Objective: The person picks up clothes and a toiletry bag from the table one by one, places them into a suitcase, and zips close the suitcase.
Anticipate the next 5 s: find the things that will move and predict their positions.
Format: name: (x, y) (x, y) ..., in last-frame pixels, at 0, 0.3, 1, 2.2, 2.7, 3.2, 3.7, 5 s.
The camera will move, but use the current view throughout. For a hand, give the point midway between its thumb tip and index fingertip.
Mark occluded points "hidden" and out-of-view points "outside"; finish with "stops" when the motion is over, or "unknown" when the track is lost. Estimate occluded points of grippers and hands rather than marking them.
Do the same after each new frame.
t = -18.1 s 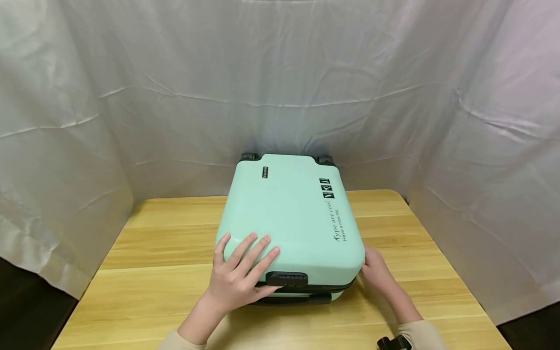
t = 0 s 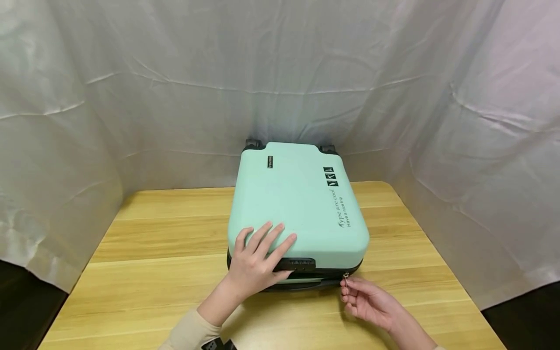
left hand: (295, 254) (296, 254) (295, 254) (296, 255) (295, 257) (287, 282) (299, 300) (291, 287)
right hand: (348, 283) (347, 283) (337, 287) (310, 289) (303, 293) (312, 291) (332, 261) (322, 239)

